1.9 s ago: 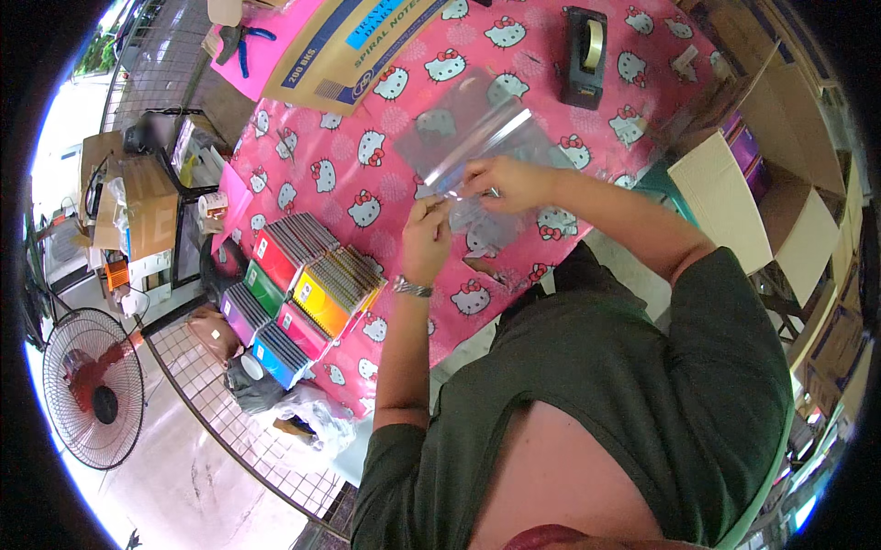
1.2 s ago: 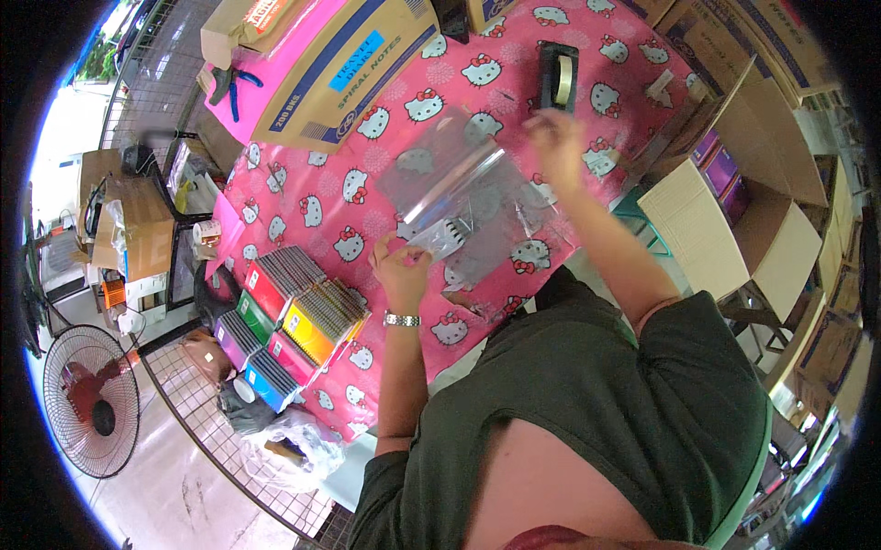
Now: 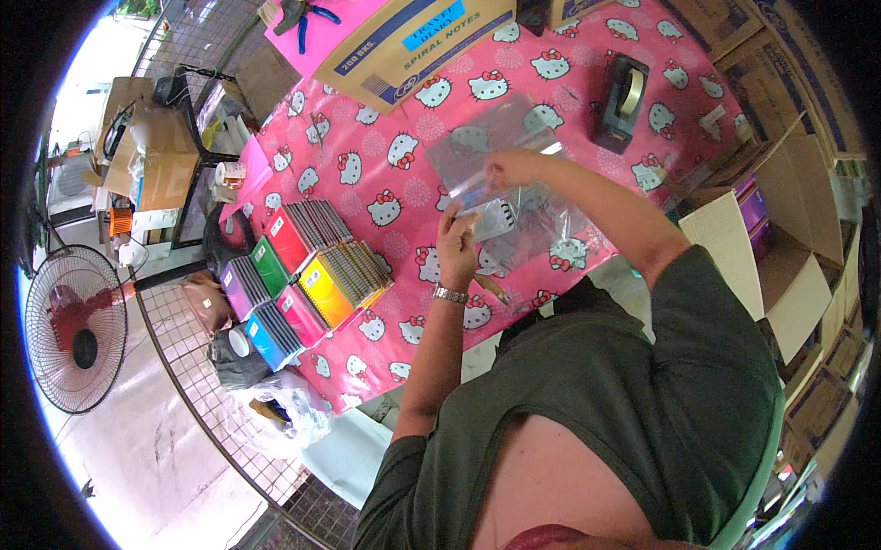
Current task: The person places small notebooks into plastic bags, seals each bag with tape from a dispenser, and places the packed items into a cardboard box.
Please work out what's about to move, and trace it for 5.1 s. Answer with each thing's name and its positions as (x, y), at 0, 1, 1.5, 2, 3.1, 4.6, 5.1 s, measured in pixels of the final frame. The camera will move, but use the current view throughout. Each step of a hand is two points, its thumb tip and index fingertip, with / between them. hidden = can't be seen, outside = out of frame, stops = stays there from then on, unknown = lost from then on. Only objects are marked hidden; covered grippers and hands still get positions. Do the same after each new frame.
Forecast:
plastic-wrapped pack of notebooks with purple cover: (490, 219) (498, 226) (495, 231) (490, 224) (485, 222) (486, 213) (778, 215)
left hand: (468, 228)/(474, 216) (445, 226)/(448, 209) (477, 222)/(476, 210) (467, 226)/(474, 206) (474, 239)/(467, 232) (458, 218)/(452, 195) (530, 237)/(512, 202)
right hand: (488, 196)/(489, 176) (527, 207)/(516, 184) (498, 221)/(496, 210) (508, 215)/(496, 193) (505, 220)/(509, 214) (511, 236)/(501, 191) (796, 216)/(812, 210)

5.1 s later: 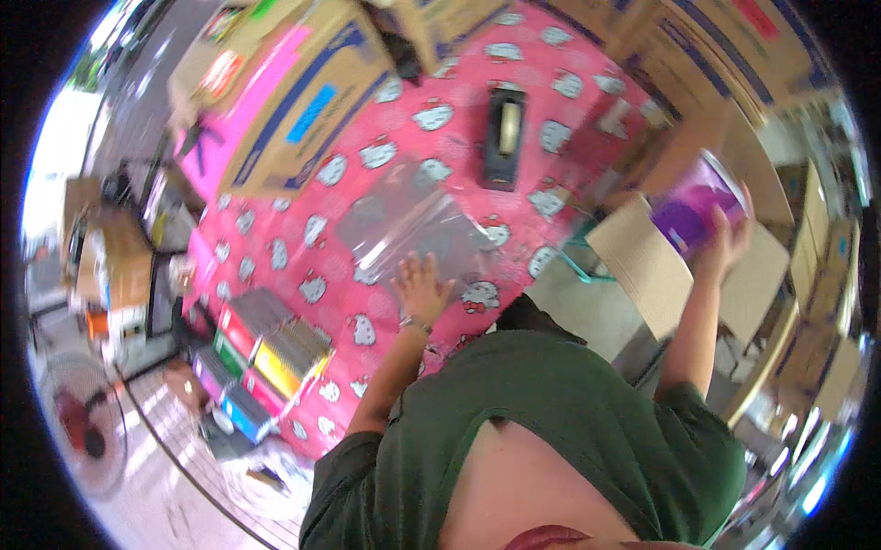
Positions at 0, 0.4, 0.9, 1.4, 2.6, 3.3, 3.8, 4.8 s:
plastic-wrapped pack of notebooks with purple cover: (698, 206) (690, 204) (677, 198) hidden hidden hidden hidden hidden
stack of small colourful spiral notebooks: hidden hidden hidden hidden (220, 364) (285, 407) (305, 413) (347, 418)
left hand: (449, 284)/(425, 256) (456, 261)/(426, 241) (455, 255)/(421, 230) (232, 345)/(218, 349) (214, 371)/(218, 364) (275, 418)/(276, 403) (299, 425)/(299, 411) (327, 437)/(339, 412)
right hand: (718, 203)/(740, 187) (711, 195)/(713, 200) (669, 180)/(674, 179) (297, 286)/(285, 275) (218, 370)/(222, 345) (244, 314)/(247, 287) (281, 353)/(274, 330) (289, 429)/(274, 427)

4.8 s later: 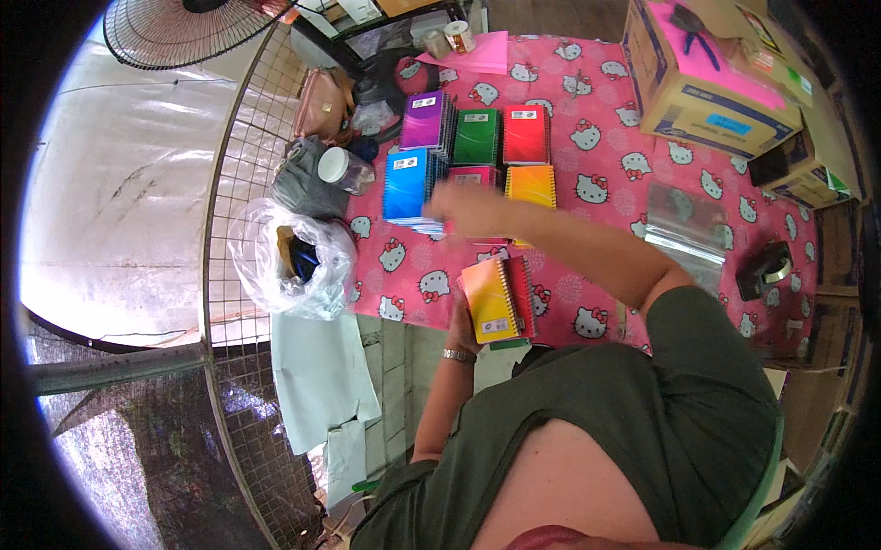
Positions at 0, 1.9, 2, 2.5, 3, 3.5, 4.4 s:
stack of small colourful spiral notebooks: (496, 298) (676, 269) (673, 269) (670, 265) (684, 248) (680, 244) (699, 246)
clear plastic wrapping bag: (684, 236) (684, 236) (684, 236) (684, 236) (684, 236) (681, 254) (684, 258)
left hand: (457, 292)/(486, 286) (659, 287)/(667, 244) (661, 286)/(667, 245) (654, 285)/(660, 251) (635, 309)/(642, 301) (640, 293)/(646, 286) (669, 244)/(658, 225)
right hand: (453, 245)/(435, 224) (670, 290)/(690, 256) (666, 288)/(686, 255) (663, 285)/(691, 248) (700, 240)/(691, 262) (698, 233)/(692, 259) (709, 257)/(703, 257)

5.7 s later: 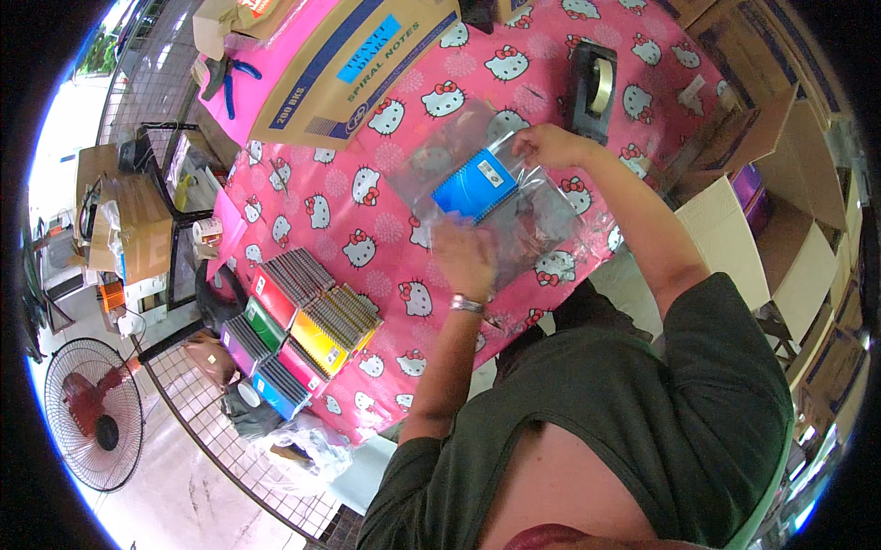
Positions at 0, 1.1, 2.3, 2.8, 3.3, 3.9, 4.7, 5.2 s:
left hand: (480, 235)/(462, 216) (480, 221)/(469, 193) (467, 203)/(469, 197) (488, 215)/(469, 192) (489, 217)/(479, 199) (489, 232)/(477, 210) (432, 183)/(428, 176) (431, 188)/(454, 170)
right hand: (528, 166)/(517, 153) (465, 169)/(456, 163) (480, 247)/(475, 211) (591, 130)/(589, 139) (470, 202)/(471, 192) (483, 160)/(486, 126) (484, 229)/(464, 196) (510, 209)/(524, 161)

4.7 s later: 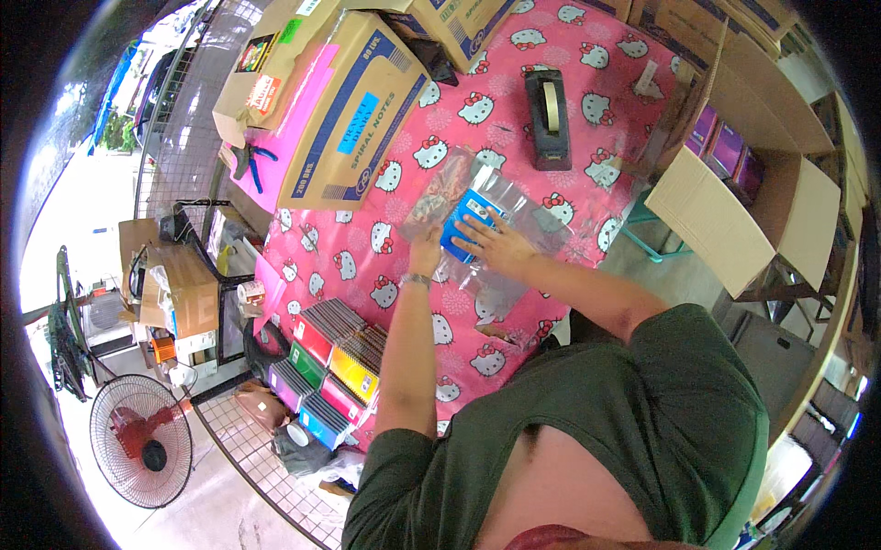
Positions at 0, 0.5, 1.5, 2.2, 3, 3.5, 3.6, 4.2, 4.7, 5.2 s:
strip of clear tape: hidden hidden hidden hidden hidden (542, 183) (541, 186) (539, 201) (470, 179) (456, 209)
left hand: (433, 228)/(429, 223) (426, 231)/(448, 213) (465, 238)/(468, 224) (475, 254)/(467, 244) (468, 240)/(460, 227) (469, 239)/(463, 228) (469, 238)/(463, 227) (467, 238)/(461, 228) (475, 233)/(470, 223) (457, 213)/(453, 202)
right hand: (484, 258)/(458, 233) (498, 235)/(503, 192) (493, 223)/(477, 206) (490, 248)/(485, 234) (547, 189)/(546, 191) (537, 204)/(540, 210) (538, 205)/(542, 212) (529, 200)/(530, 203) (466, 168)/(468, 175) (459, 211)/(456, 211)

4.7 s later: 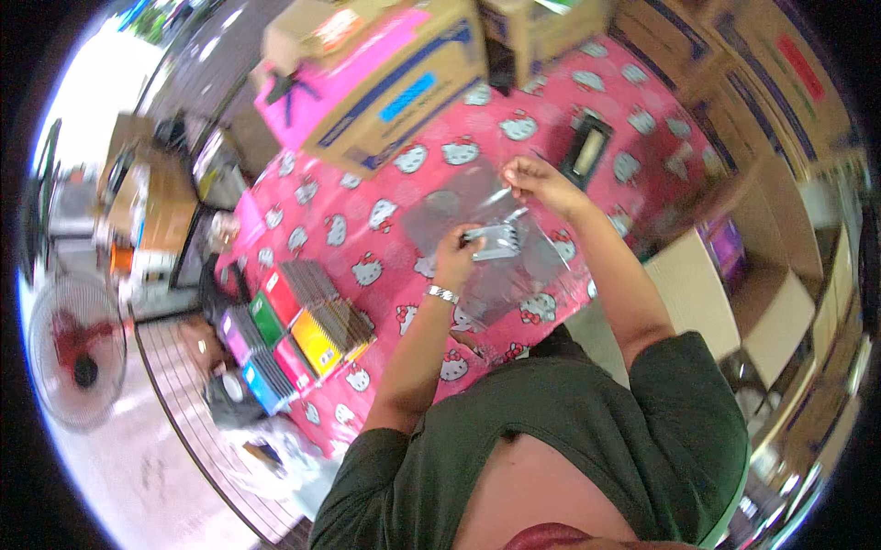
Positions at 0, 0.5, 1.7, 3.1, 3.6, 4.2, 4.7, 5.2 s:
stack of small colourful spiral notebooks: (493, 242) (477, 236) (519, 222) (490, 242) (488, 244) (492, 243) (488, 243) (473, 273)
clear plastic wrapping bag: (493, 242) (477, 236) (519, 222) (490, 242) (488, 244) (492, 243) (488, 243) (473, 273)
strip of clear tape: (504, 190) (475, 212) hidden hidden hidden hidden hidden hidden
left hand: (482, 241)/(480, 229) (476, 217)/(474, 205) (275, 450)/(274, 449) (486, 249)/(477, 232) (483, 250)/(475, 233) (481, 253)/(474, 233) (475, 250)/(456, 224) (470, 295)/(457, 267)
right hand: (505, 179)/(503, 185) (477, 216)/(474, 214) (519, 176)/(513, 168) (571, 189)/(575, 191) (602, 190)/(601, 195) (486, 233)/(489, 214) (483, 232)/(484, 210) (506, 287)/(489, 237)

